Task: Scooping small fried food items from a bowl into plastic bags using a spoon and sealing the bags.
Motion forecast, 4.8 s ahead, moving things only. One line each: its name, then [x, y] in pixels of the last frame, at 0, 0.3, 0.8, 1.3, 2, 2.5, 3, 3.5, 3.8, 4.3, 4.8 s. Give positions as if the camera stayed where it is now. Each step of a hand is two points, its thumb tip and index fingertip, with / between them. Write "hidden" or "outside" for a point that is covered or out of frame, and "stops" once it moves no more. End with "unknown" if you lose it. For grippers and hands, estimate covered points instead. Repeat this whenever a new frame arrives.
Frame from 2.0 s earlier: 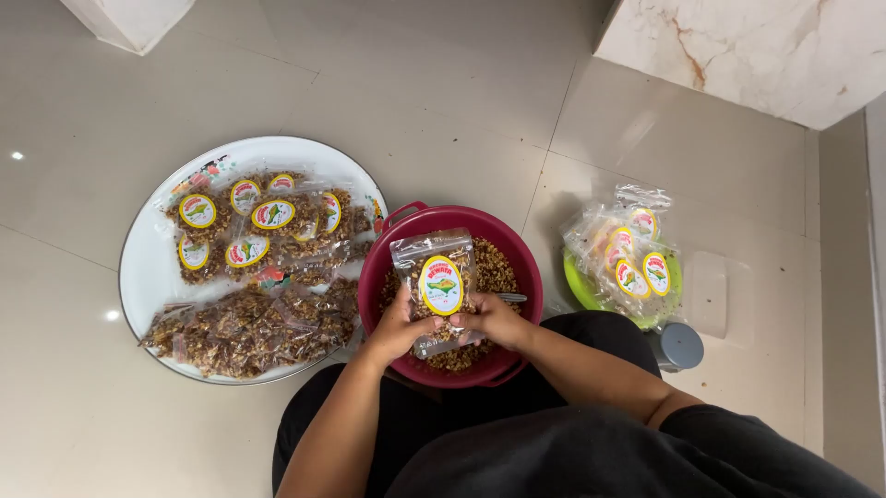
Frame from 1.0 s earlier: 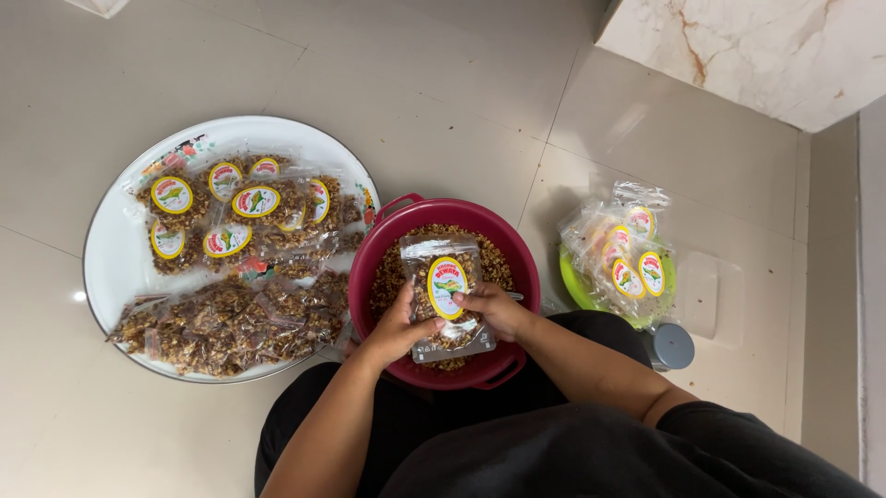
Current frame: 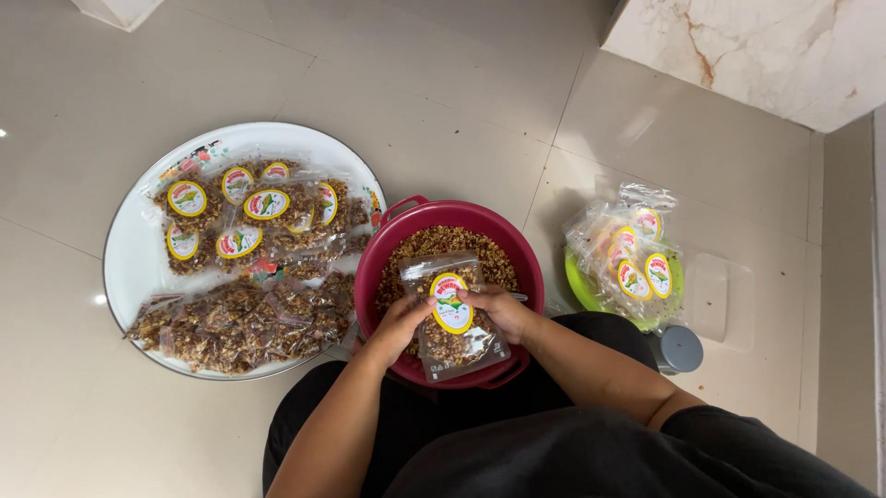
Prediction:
filled clear snack bag with yellow oval label: [453, 314] [451, 326] [452, 332] [439, 286] [440, 283] [443, 290] [446, 301] [447, 306] [449, 314] [450, 320] [450, 322]
left hand: [447, 295]/[442, 313] [449, 304]/[444, 317] [450, 306]/[449, 312] [444, 310]/[439, 296] [448, 325]/[430, 278] [445, 313]/[439, 295] [445, 313]/[441, 300] [453, 307]/[443, 311] [450, 309]/[451, 310] [450, 310]/[440, 317] [451, 301]/[435, 322]
right hand: [457, 290]/[449, 299] [450, 291]/[447, 301] [450, 292]/[448, 309] [452, 297]/[446, 300] [445, 318]/[445, 306] [445, 306]/[445, 305] [447, 303]/[444, 306] [446, 297]/[444, 304] [447, 304]/[446, 304] [442, 301]/[446, 309] [450, 293]/[444, 301]

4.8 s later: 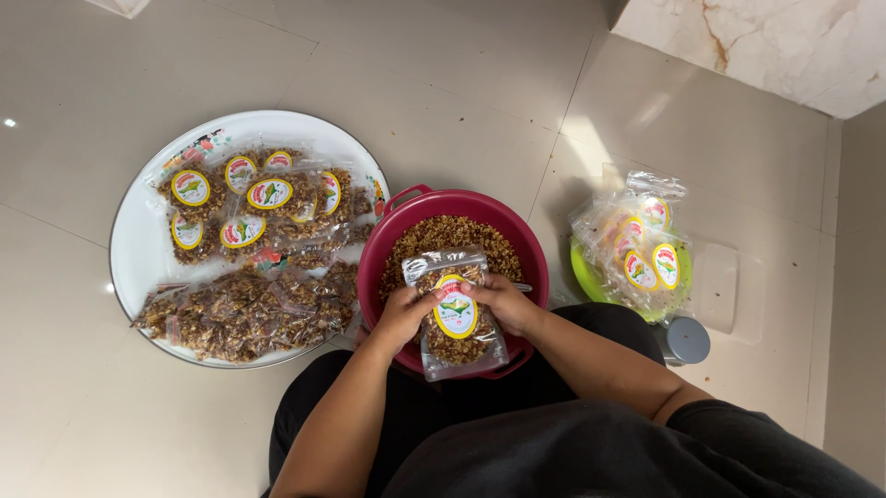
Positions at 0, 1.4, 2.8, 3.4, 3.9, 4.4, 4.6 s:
filled clear snack bag with yellow oval label: [454, 313] [450, 291] [444, 278] [458, 293] [378, 224] [266, 168] [261, 141]
left hand: [455, 292]/[439, 312] [450, 305]/[442, 281] [450, 310]/[434, 271] [461, 308]/[454, 276] [385, 254]/[373, 230] [297, 192]/[267, 187] [297, 208]/[274, 206]
right hand: [454, 283]/[449, 291] [449, 280]/[454, 294] [451, 299]/[450, 294] [464, 273]/[460, 272] [498, 243]/[467, 263] [470, 280]/[457, 287] [466, 281]/[455, 288]

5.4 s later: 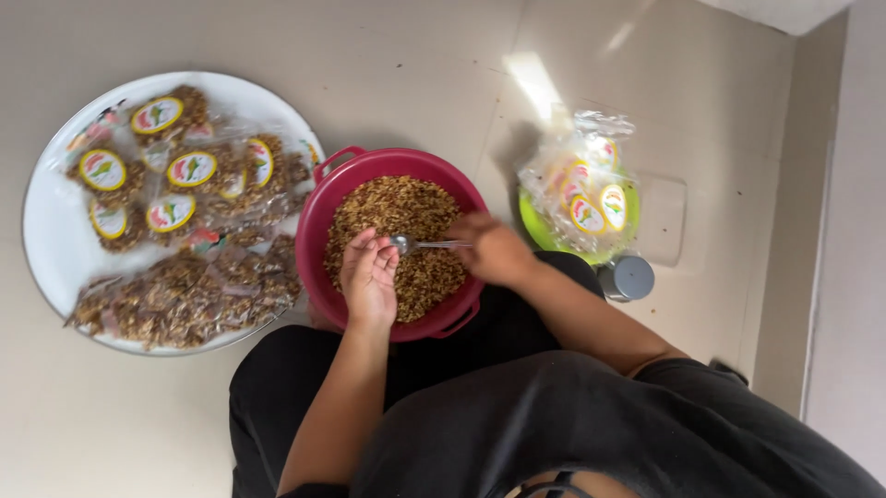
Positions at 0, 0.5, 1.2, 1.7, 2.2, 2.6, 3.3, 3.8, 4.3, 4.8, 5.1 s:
clear zip bag with yellow oval label: [613, 206] [613, 206] [611, 205] [591, 166] [397, 243] [390, 259] [396, 278] [405, 283] [401, 272] [413, 258] [408, 265]
left hand: [373, 243]/[371, 232] [398, 233]/[397, 222] [403, 234]/[404, 223] [410, 237]/[415, 223] [355, 243]/[395, 201] [332, 245]/[405, 201] [338, 244]/[419, 225] [349, 254]/[431, 232] [372, 284]/[433, 237] [408, 282]/[426, 228] [397, 250]/[423, 203]
right hand: [454, 247]/[447, 233] [573, 236]/[609, 201] [577, 242]/[589, 211] [607, 220]/[602, 193] [432, 295]/[402, 285] [404, 326]/[383, 292] [400, 236]/[391, 205] [416, 243]/[425, 234] [437, 256]/[443, 248] [447, 247]/[452, 241] [438, 270]/[439, 266]

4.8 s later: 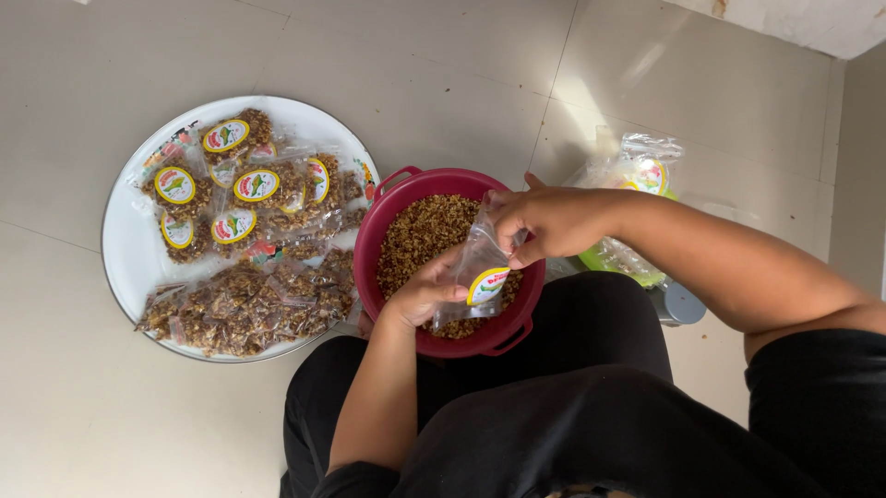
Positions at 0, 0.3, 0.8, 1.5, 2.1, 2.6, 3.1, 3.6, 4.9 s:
clear zip bag with yellow oval label: [478, 274] [474, 280] [449, 263] [401, 248] [398, 252] [401, 254] [409, 266] [428, 278] [424, 279]
metal spoon: [500, 260] [500, 260] [500, 260] [470, 264] [472, 266] [475, 267] [489, 256] [517, 216] [490, 229]
left hand: [468, 298]/[484, 244] [465, 266]/[483, 220] [431, 250]/[470, 232] [340, 234]/[400, 210] [345, 234]/[387, 209] [353, 234]/[399, 211] [357, 234]/[412, 219] [390, 247]/[437, 243] [376, 265]/[434, 225]
right hand: [513, 264]/[516, 258] [501, 286]/[502, 283] [485, 233]/[469, 220] [497, 272]/[489, 262] [485, 266]/[482, 260] [491, 274]/[482, 268] [503, 258]/[500, 252] [540, 226]/[537, 217] [513, 235]/[510, 228]

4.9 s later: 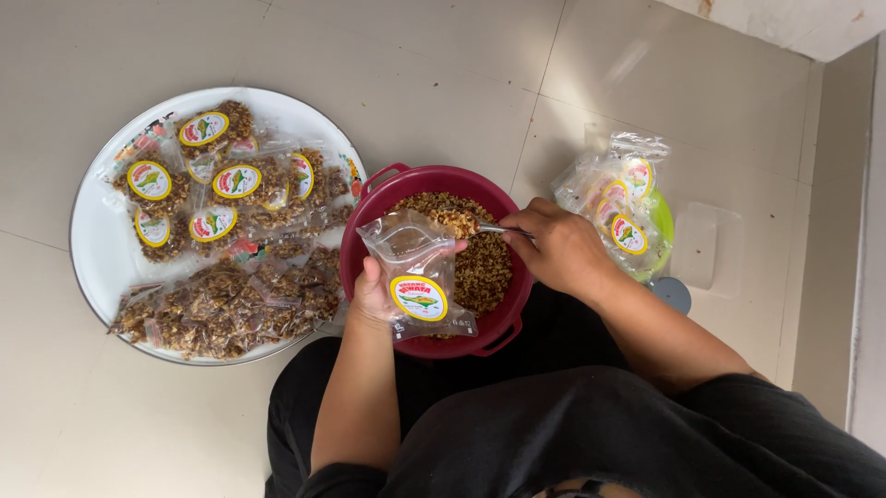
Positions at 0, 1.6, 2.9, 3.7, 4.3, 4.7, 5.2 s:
clear zip bag with yellow oval label: [417, 279] [252, 477] [442, 286] [438, 281] [426, 275] stops
metal spoon: [485, 228] [498, 219] [482, 223] [507, 209] [483, 262] [470, 291] [488, 249]
left hand: [368, 265]/[428, 224] outside/[244, 391] [392, 252]/[446, 244] [380, 251]/[437, 242] [363, 248]/[417, 230] [357, 245]/[422, 223] [365, 247]/[423, 227]
right hand: [508, 235]/[505, 228] [519, 228]/[516, 218] [507, 226]/[503, 222] [530, 215]/[531, 217] [502, 285]/[500, 287] [484, 285]/[479, 285] [501, 254]/[500, 245]

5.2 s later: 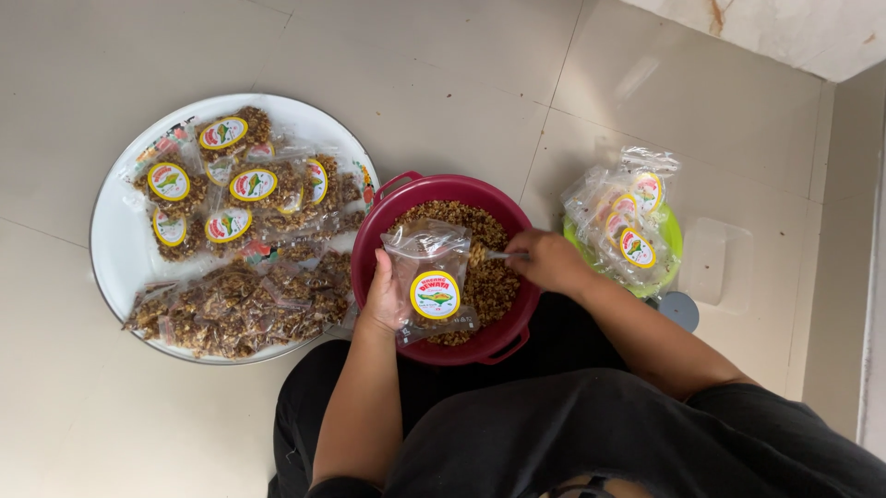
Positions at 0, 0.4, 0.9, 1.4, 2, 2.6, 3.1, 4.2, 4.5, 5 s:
clear zip bag with yellow oval label: [432, 282] [442, 288] [447, 295] [447, 294] [446, 290] [436, 281] [431, 280] [444, 294] stops
metal spoon: [497, 255] [513, 218] [498, 232] [493, 233] [498, 210] [482, 256] [471, 289] [508, 228] [497, 234] [490, 238]
left hand: [376, 249]/[433, 230] [390, 253]/[444, 246] [398, 258]/[454, 255] [399, 260]/[452, 255] [397, 257]/[455, 251] [386, 249]/[436, 238] [377, 248]/[431, 229] [401, 259]/[456, 256] [400, 257]/[457, 254] [397, 257]/[444, 252]
right hand: [510, 260]/[508, 251] [532, 227]/[530, 220] [521, 240]/[521, 232] [519, 242]/[519, 235] [518, 221]/[514, 215] [488, 281]/[477, 270] [474, 290]/[469, 287] [525, 238]/[524, 230] [519, 242]/[516, 234] [512, 240]/[512, 239]

